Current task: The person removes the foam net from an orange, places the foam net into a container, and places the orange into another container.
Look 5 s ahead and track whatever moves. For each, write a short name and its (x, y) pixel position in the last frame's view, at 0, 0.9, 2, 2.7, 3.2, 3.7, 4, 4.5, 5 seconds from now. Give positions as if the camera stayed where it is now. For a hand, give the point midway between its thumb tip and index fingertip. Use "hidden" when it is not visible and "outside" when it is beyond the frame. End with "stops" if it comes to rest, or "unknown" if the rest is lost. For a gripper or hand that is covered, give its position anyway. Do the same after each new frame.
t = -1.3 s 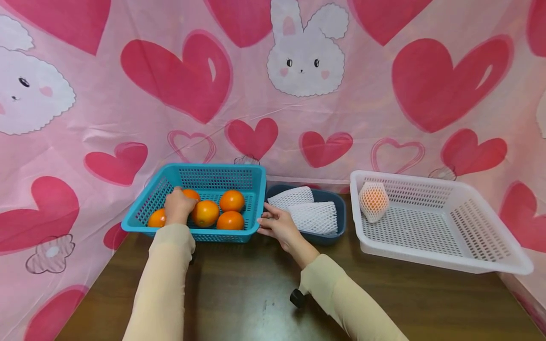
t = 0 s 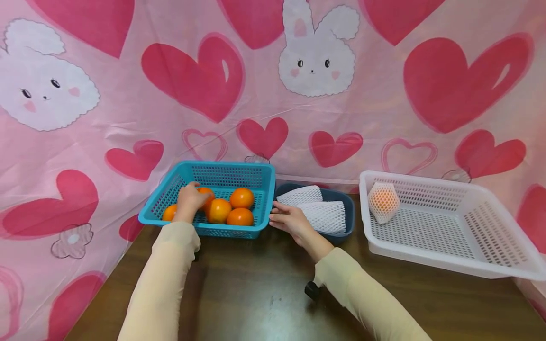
left hand: (202, 189) (231, 181) (282, 198) (319, 212) (350, 216) (368, 221) stops
right hand: (271, 210) (284, 203) (321, 202) (370, 181) (395, 183) (398, 194) (393, 197) (393, 202) (393, 205)

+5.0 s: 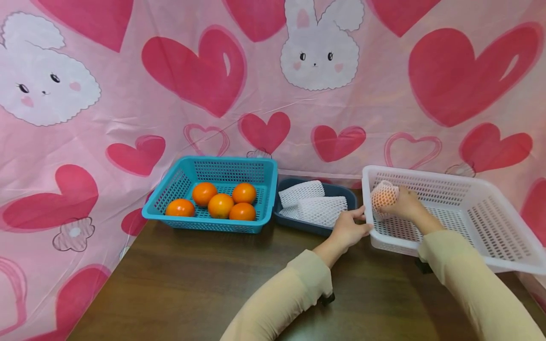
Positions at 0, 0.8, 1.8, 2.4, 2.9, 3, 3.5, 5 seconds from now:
orange: (385, 199) (385, 206) (392, 206) (394, 203) (378, 199) (373, 200) (355, 215) (310, 250)
white foam net: (385, 199) (385, 209) (391, 208) (393, 205) (378, 200) (373, 201) (354, 216) (309, 252)
left hand: (372, 218) (371, 218) (372, 218) (366, 222) (359, 224) (356, 225) (337, 227) (307, 245)
right hand: (396, 200) (388, 207) (396, 206) (392, 203) (373, 200) (368, 203) (350, 217) (312, 247)

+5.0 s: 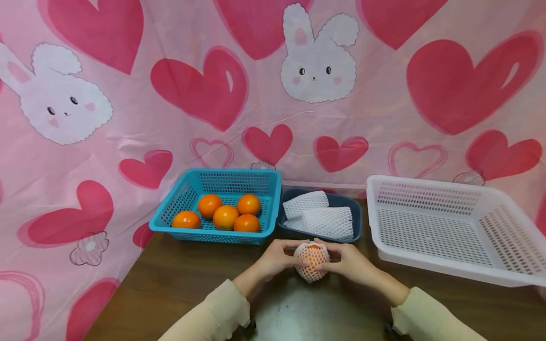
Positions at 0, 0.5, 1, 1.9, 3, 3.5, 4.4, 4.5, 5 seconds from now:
orange: (312, 260) (313, 266) (312, 268) (310, 272) (310, 274) (306, 278) (306, 274) (306, 274) (299, 276)
left hand: (310, 254) (311, 259) (308, 263) (308, 256) (308, 265) (311, 261) (307, 265) stops
right hand: (316, 256) (320, 260) (320, 266) (315, 265) (319, 266) (312, 275) (311, 266) (311, 269) (313, 271)

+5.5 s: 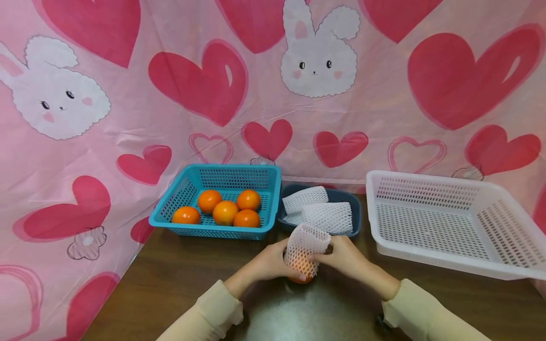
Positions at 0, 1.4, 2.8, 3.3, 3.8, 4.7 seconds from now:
orange: (299, 268) (299, 267) (298, 267) (298, 266) (296, 267) (296, 250)
white foam net: (306, 249) (335, 200) (323, 211) (321, 212) (321, 210) (325, 213)
left hand: (304, 261) (304, 268) (304, 268) (304, 268) (303, 266) (301, 244)
right hand: (311, 255) (339, 199) (323, 211) (321, 217) (323, 213) (324, 205)

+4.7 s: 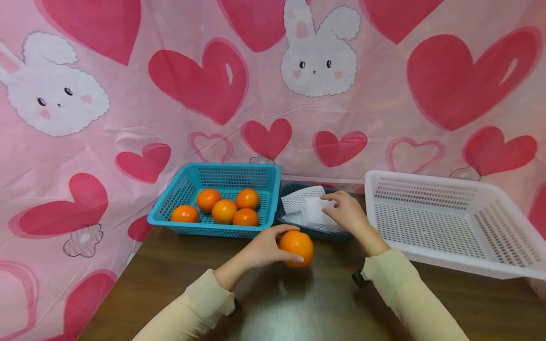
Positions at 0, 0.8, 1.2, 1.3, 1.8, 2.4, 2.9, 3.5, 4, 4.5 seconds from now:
orange: (295, 249) (266, 207) (250, 192) (247, 190) (227, 180) (228, 185) (228, 185) (230, 190) (234, 195) hidden
left hand: (300, 243) (269, 201) (250, 184) (246, 181) (224, 173) (225, 178) (225, 180) (229, 186) (236, 191) unknown
right hand: (324, 204) (306, 201) (295, 206) (290, 207) (279, 210) (273, 213) stops

